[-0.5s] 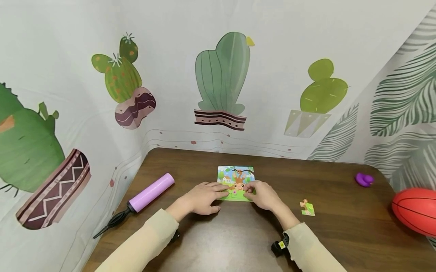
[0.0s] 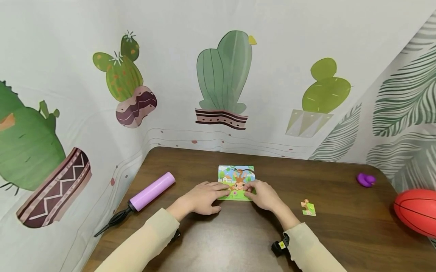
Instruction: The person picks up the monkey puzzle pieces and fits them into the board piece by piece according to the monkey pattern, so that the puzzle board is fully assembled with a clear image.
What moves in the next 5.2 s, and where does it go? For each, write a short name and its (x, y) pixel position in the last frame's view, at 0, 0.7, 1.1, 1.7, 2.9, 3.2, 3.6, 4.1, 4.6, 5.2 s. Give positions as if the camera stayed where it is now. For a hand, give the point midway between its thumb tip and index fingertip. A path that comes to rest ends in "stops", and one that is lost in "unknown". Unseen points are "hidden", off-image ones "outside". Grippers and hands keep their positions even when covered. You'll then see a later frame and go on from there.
left hand: (227, 201) (229, 201) (228, 200) (227, 201) (238, 199) (240, 198) (240, 196) stops
right hand: (245, 194) (245, 194) (245, 194) (245, 193) (244, 194) (264, 191) (305, 200) (307, 209) (309, 210) (310, 204)

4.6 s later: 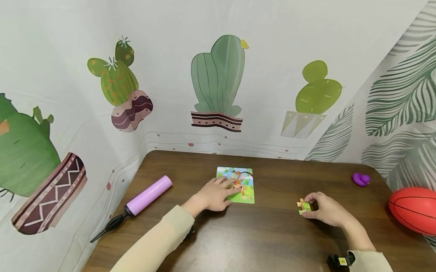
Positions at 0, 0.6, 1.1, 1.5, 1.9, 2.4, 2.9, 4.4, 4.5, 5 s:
green and orange corner puzzle piece: (305, 207) (302, 204) (282, 194) (259, 194) (248, 195) (246, 193) (245, 193) (247, 196) stops
right hand: (305, 210) (306, 204) (287, 193) (265, 193) (253, 192) (251, 191) (250, 192) (250, 194) (250, 193) (262, 177)

